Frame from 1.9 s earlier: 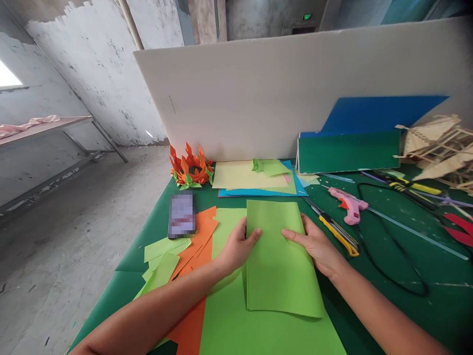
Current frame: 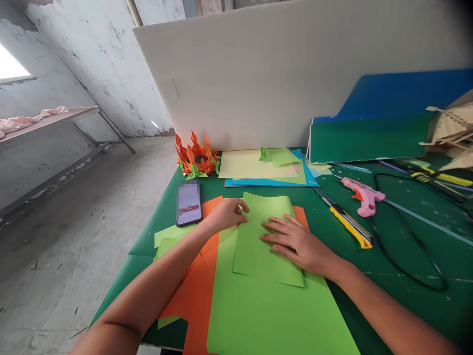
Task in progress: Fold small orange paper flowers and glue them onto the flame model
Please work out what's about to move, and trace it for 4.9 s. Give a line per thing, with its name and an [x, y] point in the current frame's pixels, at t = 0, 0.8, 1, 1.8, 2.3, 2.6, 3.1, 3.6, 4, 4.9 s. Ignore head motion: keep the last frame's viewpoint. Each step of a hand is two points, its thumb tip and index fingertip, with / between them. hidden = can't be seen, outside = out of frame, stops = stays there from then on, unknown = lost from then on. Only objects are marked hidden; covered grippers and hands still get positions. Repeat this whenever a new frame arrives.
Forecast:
left hand: [247, 219]/[247, 214] [246, 219]/[245, 217] [245, 219]/[245, 217] [245, 221]/[246, 218] [244, 221]/[247, 219] [244, 220]/[247, 219] [242, 220]/[246, 219] [241, 220]/[242, 218] [242, 219]/[247, 219] [241, 243]/[252, 220]

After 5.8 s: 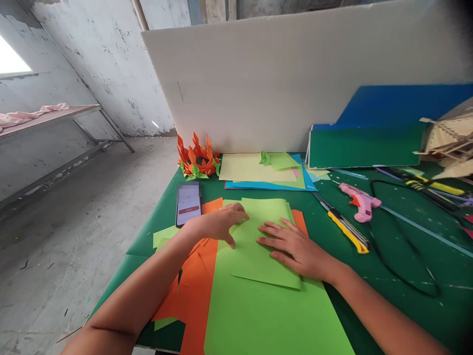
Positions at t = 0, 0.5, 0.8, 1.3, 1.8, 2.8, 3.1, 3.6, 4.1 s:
light green paper sheet: [265, 243] [265, 243] [265, 243] [265, 240] [265, 239] [267, 240] [264, 241] [249, 235] [246, 232]
yellow utility knife: [342, 228] [342, 228] [342, 228] [342, 228] [342, 228] [342, 228] [337, 220] [323, 232] [321, 245]
left hand: [234, 249]/[252, 221] [237, 250]/[251, 221] [250, 256]/[250, 222] [248, 253]/[253, 224] [246, 255]/[250, 225] [259, 263]/[290, 256] [290, 290]/[300, 256] [278, 256]/[277, 226] [272, 239]/[272, 220]
right hand: [272, 256]/[256, 240] [272, 256]/[256, 241] [271, 257]/[256, 240] [282, 230]/[283, 224] [285, 199]/[289, 202] [309, 227]/[311, 221] [335, 220]/[329, 207] [328, 239]/[319, 230] [326, 248]/[314, 240]

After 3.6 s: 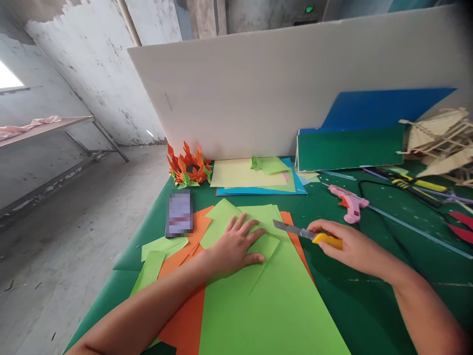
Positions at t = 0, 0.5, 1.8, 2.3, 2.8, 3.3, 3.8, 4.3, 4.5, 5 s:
light green paper sheet: [239, 243] [237, 240] [238, 242] [240, 245] [240, 246] [244, 250] [246, 251] [247, 251] [247, 251] [253, 259]
yellow utility knife: [313, 236] [313, 247] [314, 247] [301, 247] [303, 244] [306, 242] [303, 242] [298, 237] [294, 234] [298, 237]
left hand: [269, 263]/[268, 232] [262, 246]/[262, 226] [262, 245]/[264, 228] [264, 253]/[266, 229] [265, 255]/[265, 229] [269, 255]/[268, 230] [262, 246]/[261, 225] [262, 246]/[260, 223] [263, 246]/[257, 221] [262, 241]/[259, 223]
right hand: [318, 243]/[309, 234] [317, 253]/[305, 245] [319, 254]/[305, 244] [297, 259]/[284, 245] [298, 251]/[286, 241] [303, 249]/[290, 241] [298, 250]/[285, 241] [296, 244]/[283, 235] [292, 241]/[280, 232] [298, 246]/[285, 237]

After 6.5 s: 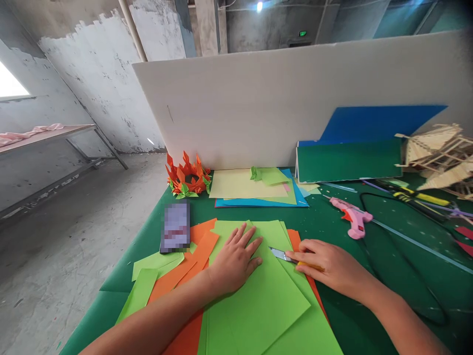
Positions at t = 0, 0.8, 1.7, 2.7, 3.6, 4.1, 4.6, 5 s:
light green paper sheet: [257, 286] [259, 289] [257, 289] [263, 288] [293, 219] [327, 193] [272, 296] [259, 250]
light green paper sheet: hidden hidden hidden hidden [262, 300] [265, 298] [267, 308] [269, 317]
yellow utility knife: [303, 263] [293, 248] [300, 224] [322, 239] stops
left hand: [264, 260]/[264, 239] [264, 262]/[259, 233] [263, 260]/[272, 245] [257, 254]/[265, 254] [256, 253]/[265, 249] [258, 255]/[265, 252] [218, 204]/[242, 210] [243, 233]/[244, 212]
right hand: [300, 265]/[285, 255] [289, 250]/[278, 240] [298, 225]/[293, 216] [278, 242]/[265, 228] [336, 204]/[337, 199] [350, 199]/[347, 195] [311, 292]/[298, 286] [296, 232]/[290, 235]

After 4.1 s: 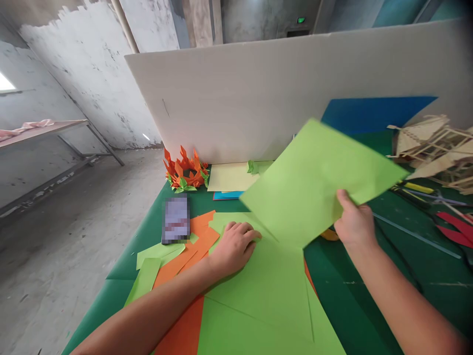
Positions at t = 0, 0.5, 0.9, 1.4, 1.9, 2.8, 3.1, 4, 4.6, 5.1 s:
light green paper sheet: [318, 183] [266, 276] [255, 239] [261, 234] [262, 254] [267, 233] [268, 232] [268, 233] [269, 237] [261, 249]
light green paper sheet: [260, 279] [262, 288] [263, 296] stops
left hand: [254, 243]/[261, 240] [215, 196]/[238, 202] [240, 223]/[240, 203] [235, 216]/[241, 211] [253, 230]/[252, 230] [249, 222]/[253, 215] [250, 222]/[254, 219] [251, 229]/[246, 204] [251, 228]/[253, 211] [242, 226]/[243, 223]
right hand: [338, 189]/[336, 185] [300, 271]/[289, 267] [289, 221]/[284, 224] [291, 215]/[288, 211] [289, 218]/[291, 199] [273, 229]/[280, 205] [273, 228]/[281, 205] [272, 229]/[281, 205] [275, 226]/[286, 201] [269, 235]/[274, 203]

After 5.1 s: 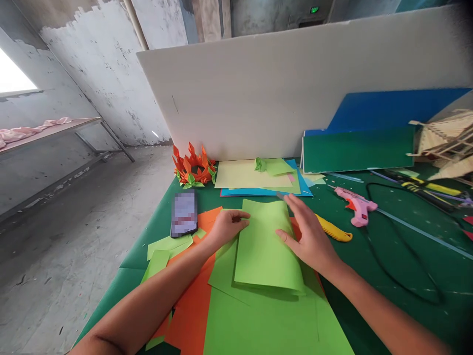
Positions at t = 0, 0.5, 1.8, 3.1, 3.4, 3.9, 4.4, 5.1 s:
light green paper sheet: [268, 245] [267, 253] stops
left hand: [249, 222]/[250, 219] [247, 222]/[250, 222] [246, 228]/[247, 222] [245, 232]/[256, 231] [269, 257]/[264, 238] [271, 262]/[264, 237] [283, 279]/[270, 243] [282, 281]/[272, 244]
right hand: [277, 231]/[282, 199] [268, 257]/[252, 239] [267, 260]/[253, 241] [267, 260]/[253, 242] [272, 247]/[259, 242] [273, 248]/[259, 237] [273, 249]/[263, 236] [284, 229]/[284, 227]

